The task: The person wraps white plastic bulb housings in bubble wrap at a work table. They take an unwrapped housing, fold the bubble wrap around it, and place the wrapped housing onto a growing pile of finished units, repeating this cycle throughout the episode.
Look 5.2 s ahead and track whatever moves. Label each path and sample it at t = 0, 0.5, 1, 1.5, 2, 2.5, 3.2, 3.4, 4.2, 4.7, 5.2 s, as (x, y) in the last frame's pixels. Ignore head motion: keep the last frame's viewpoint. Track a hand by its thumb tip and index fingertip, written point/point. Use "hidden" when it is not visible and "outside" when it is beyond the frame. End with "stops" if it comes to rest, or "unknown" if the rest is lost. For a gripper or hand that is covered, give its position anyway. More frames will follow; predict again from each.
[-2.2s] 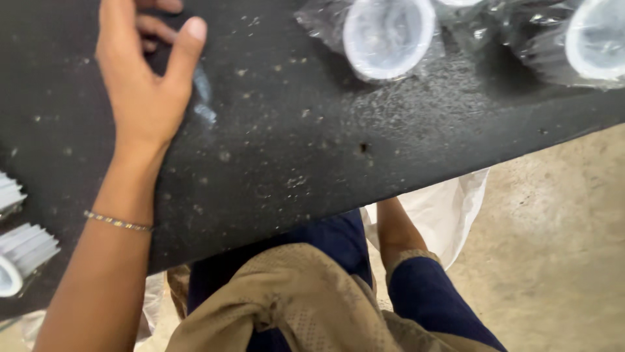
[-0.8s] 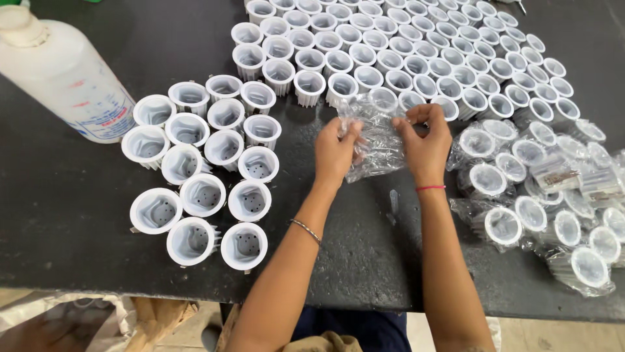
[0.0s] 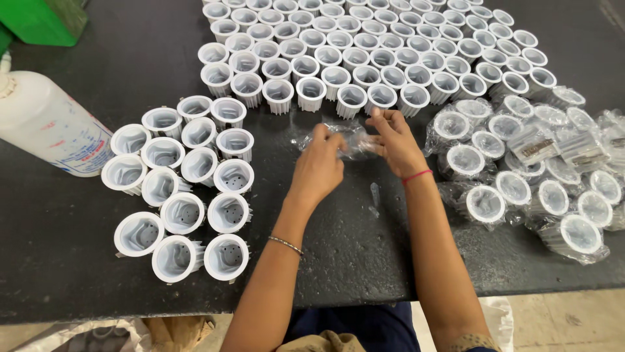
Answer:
clear plastic wrap bag: (340, 140) (335, 137) (306, 127) (349, 135) (333, 141) (301, 143) (361, 130) (331, 142) (294, 149) (336, 142) (338, 142)
white plastic bulb housing: (234, 145) (234, 145) (234, 145) (234, 145) (234, 145) (234, 145) (245, 141) (336, 93) (341, 140) (333, 142) (323, 138)
left hand: (337, 162)/(340, 147) (328, 135)/(317, 132) (334, 127)/(329, 128) (330, 119)/(318, 113) (297, 128)/(291, 133) (354, 146)/(339, 121) (372, 138)/(367, 132) (362, 133)/(359, 133) (347, 131)/(342, 125) (315, 117)/(297, 111) (330, 127)/(326, 124)
right hand: (376, 115)/(374, 116) (360, 134)/(369, 113) (343, 139)/(336, 131) (342, 150)/(344, 107) (360, 164)/(352, 115) (363, 184)/(351, 120) (275, 139)/(267, 130) (369, 101)/(369, 106) (350, 152)/(342, 150) (350, 141)/(343, 141) (346, 148)/(337, 141)

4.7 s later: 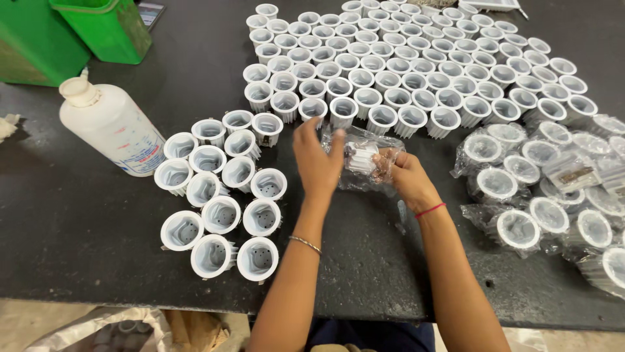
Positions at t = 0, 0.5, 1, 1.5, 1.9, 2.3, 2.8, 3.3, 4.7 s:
clear plastic wrap bag: (363, 159) (366, 159) (362, 151) (359, 157) (352, 159) (332, 148) (373, 144) (530, 145) hidden
white plastic bulb housing: (361, 158) (352, 154) (347, 150) (355, 152) (355, 159) (335, 148) (375, 144) (530, 146) hidden
left hand: (345, 135)/(327, 127) (358, 144)/(354, 141) (351, 141)/(340, 128) (367, 155)/(357, 135) (349, 145)/(348, 138) (314, 132)/(322, 130) (343, 136)/(346, 126) (353, 131)/(353, 121) (359, 183)/(358, 170)
right hand: (377, 159)/(370, 158) (373, 165)/(365, 158) (360, 177)/(396, 114) (386, 153)/(383, 145) (368, 156)/(374, 149) (328, 170)/(341, 145) (382, 144)/(395, 132) (543, 145)/(559, 139) outside

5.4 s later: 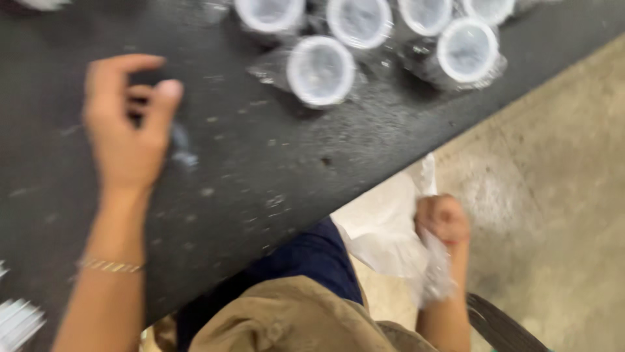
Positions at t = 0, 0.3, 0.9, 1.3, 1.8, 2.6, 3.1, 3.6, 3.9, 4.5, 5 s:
clear plastic wrap bag: (433, 269) (315, 160) (191, 41) (181, 30) (59, 46) (129, 4) (150, 28) (145, 33) (154, 54) (152, 31) (138, 16)
left hand: (170, 92)/(152, 73) (168, 36)/(177, 21) (151, 18)/(138, 19) (144, 52)/(123, 20) (41, 30)/(12, 42) (216, 70)/(217, 39) (60, 8)/(62, 26) (63, 40)/(46, 45) (93, 41)/(57, 36) (94, 56)/(77, 30) (93, 39)/(30, 12)
right hand: (431, 223)/(428, 222) (335, 107)/(323, 99) outside outside (95, 21)/(94, 13) (147, 39)/outside (138, 72)/outside (190, 54)/outside (188, 80)/(145, 30) (214, 48)/(206, 39) (84, 152)/(43, 154)

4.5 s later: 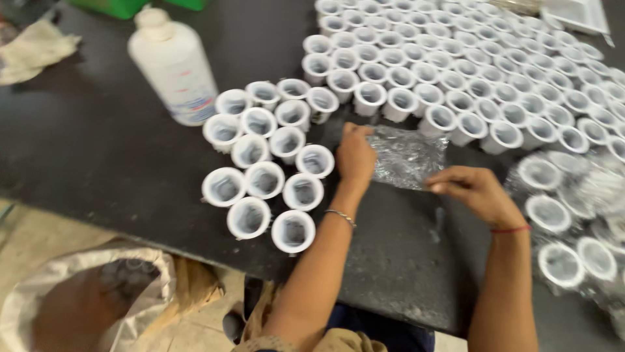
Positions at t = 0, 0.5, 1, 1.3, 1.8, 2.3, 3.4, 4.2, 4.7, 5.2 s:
clear plastic wrap bag: (407, 158) (432, 157) (415, 162) (412, 163) (417, 165) (412, 163) (413, 156) (387, 144) (392, 150) (383, 144)
white plastic bulb housing: (314, 161) (314, 161) (480, 137) (470, 185) (435, 165) (429, 165) (404, 153) (392, 144) (396, 149) (388, 144)
left hand: (364, 143)/(371, 131) (397, 147)/(391, 124) (377, 141)/(383, 132) (375, 138)/(380, 132) (390, 139)/(388, 138) (386, 136)/(391, 138) (405, 149)/(402, 133) (402, 137)/(393, 125) (400, 145)/(396, 129) (380, 124)/(387, 126)
right hand: (436, 191)/(431, 182) (358, 184)/(346, 171) (498, 154)/(496, 145) (489, 174)/(478, 174) (451, 166)/(444, 164) (427, 168)/(429, 166) (412, 175)/(460, 125) (394, 168)/(403, 143) (416, 160)/(424, 149) (384, 172)/(400, 149)

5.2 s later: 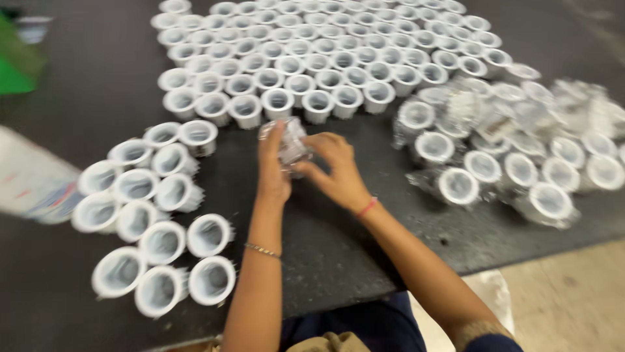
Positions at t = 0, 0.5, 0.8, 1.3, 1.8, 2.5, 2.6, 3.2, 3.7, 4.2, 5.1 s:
clear plastic wrap bag: (288, 144) (298, 145) (424, 120) (535, 146) hidden hidden hidden (539, 153) stops
white plastic bulb housing: (288, 144) (298, 145) (424, 120) (535, 146) hidden hidden hidden (539, 153) stops
clear plastic wrap bag: hidden hidden hidden hidden hidden hidden hidden hidden (497, 306) (333, 139) (293, 145)
left hand: (277, 127)/(286, 125) (276, 128)/(292, 117) (256, 123)/(268, 116) (259, 122)/(271, 118) (292, 138)/(291, 133) (319, 165)/(312, 159) (318, 171)/(311, 165) (326, 174)/(321, 170) (355, 161)/(344, 157) (302, 127)/(306, 125) (287, 133)/(276, 127)
right hand: (299, 169)/(304, 142) (308, 162)/(310, 147) (435, 145)/(433, 142) (542, 156)/(555, 143) (590, 270)/(585, 267) (381, 304)/(384, 295) (381, 299)/(384, 291) (396, 324)/(399, 320) (510, 280)/(513, 273) (344, 128)/(341, 125) (460, 338)/(471, 316)

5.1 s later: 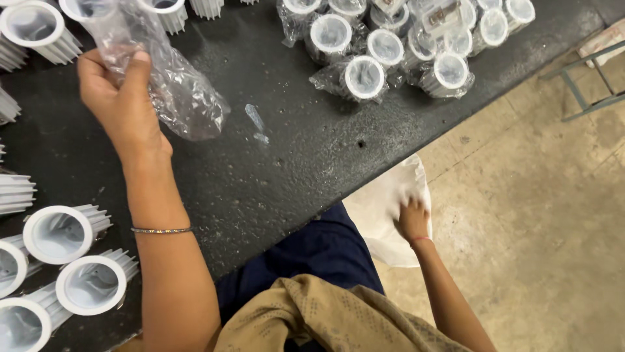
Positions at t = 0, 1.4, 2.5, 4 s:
clear plastic wrap bag: (161, 73) (141, 69) (178, 56) (150, 62)
white plastic bulb housing: (63, 233) (63, 233) (63, 233) (108, 206)
left hand: (145, 57)/(123, 52) (120, 52)/(113, 65) (98, 64)/(101, 85) (224, 58)/(215, 35)
right hand: (392, 214)/(398, 195) (200, 88)/(185, 66) (210, 84)/(174, 27) (163, 162)/(136, 173)

